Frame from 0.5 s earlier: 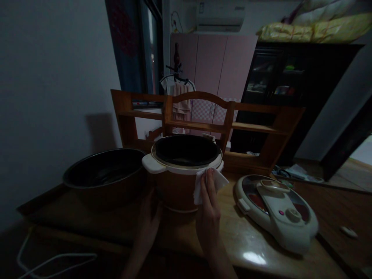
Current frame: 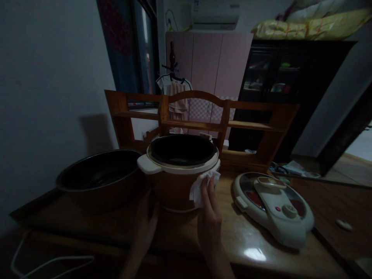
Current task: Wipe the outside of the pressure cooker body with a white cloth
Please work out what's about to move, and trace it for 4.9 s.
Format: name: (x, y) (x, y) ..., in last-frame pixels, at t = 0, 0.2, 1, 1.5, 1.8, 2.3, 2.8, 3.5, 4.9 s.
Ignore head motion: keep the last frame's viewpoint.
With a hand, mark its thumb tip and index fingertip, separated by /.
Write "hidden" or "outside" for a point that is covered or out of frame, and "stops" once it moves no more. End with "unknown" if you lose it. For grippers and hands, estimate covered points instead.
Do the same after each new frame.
white cloth: (202, 186) (204, 187) (205, 192) (212, 190) (213, 191) (219, 189) (224, 188) (217, 189) (201, 210)
right hand: (209, 206)/(206, 182) (210, 210)/(205, 184) (213, 211)/(210, 188) (217, 212)/(215, 182) (218, 211)/(216, 184) (219, 201)/(221, 186) (224, 201)/(228, 186) (216, 200)/(217, 186) (195, 226)/(200, 207)

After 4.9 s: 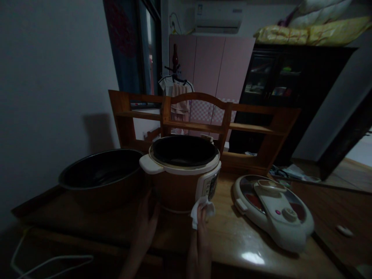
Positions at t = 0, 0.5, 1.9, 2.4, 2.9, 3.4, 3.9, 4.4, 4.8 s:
white cloth: (201, 211) (198, 195) (187, 191) (186, 200) (186, 210) (187, 214) (188, 216) (188, 218) (188, 219)
right hand: (195, 227)/(201, 208) (195, 218)/(199, 195) (192, 213)/(186, 189) (190, 223)/(187, 197) (190, 233)/(187, 205) (190, 237)/(187, 210) (191, 238)/(189, 213) (191, 238)/(190, 214) (192, 236)/(191, 215)

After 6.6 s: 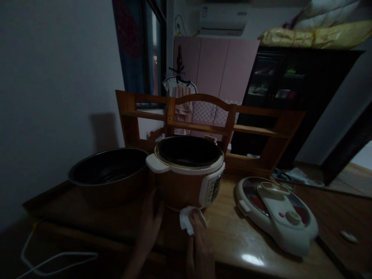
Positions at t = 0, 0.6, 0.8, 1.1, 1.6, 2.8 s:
white cloth: (191, 219) (190, 219) (190, 219) (196, 222) (239, 182) (191, 217)
right hand: (194, 237)/(191, 216) (193, 237)/(191, 217) (193, 237)/(191, 217) (203, 229)/(200, 216) (237, 187)/(234, 176) (194, 234)/(191, 214)

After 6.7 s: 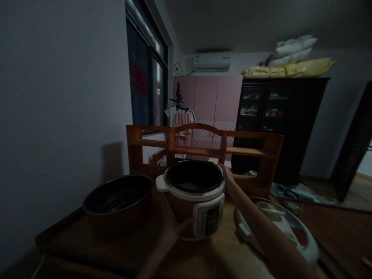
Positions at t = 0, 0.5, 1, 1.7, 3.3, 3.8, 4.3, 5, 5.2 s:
white cloth: hidden hidden (239, 216) (230, 245) (205, 219) (203, 218) (202, 218) (201, 217) (201, 221)

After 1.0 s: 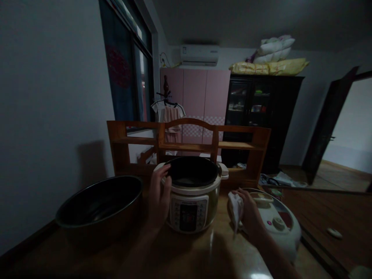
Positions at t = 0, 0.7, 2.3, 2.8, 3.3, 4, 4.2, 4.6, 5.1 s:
white cloth: (235, 209) (227, 237) (202, 216) (200, 215) (199, 215) (198, 215) (198, 219) (199, 228) (200, 206)
left hand: (171, 177)/(173, 167) (204, 176)/(201, 179) (200, 183)/(198, 188) (198, 183)/(199, 183) stops
right hand: (240, 195)/(234, 198) (232, 229)/(233, 224) (197, 226)/(200, 209) (195, 227)/(200, 208) unknown

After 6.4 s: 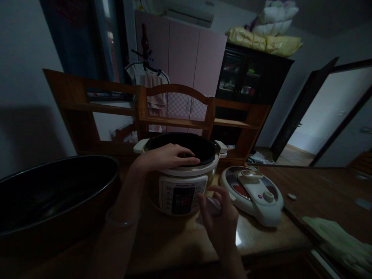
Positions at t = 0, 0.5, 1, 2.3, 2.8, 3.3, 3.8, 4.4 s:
white cloth: (209, 208) (212, 201) (192, 220) (205, 210) (202, 216) (199, 218) (196, 221) (194, 224)
left hand: (200, 161)/(197, 159) (200, 161)/(197, 160) (199, 161)/(197, 159) (199, 160)/(197, 159) (199, 161)/(197, 160) (199, 161)/(197, 159) (200, 161)/(197, 160) (198, 187)/(209, 161)
right hand: (205, 197)/(209, 193) (205, 191)/(203, 188) (196, 213)/(188, 207) (204, 201)/(200, 197) (200, 203)/(197, 201) (196, 207)/(193, 203) (193, 209)/(190, 206) (193, 215)/(187, 210)

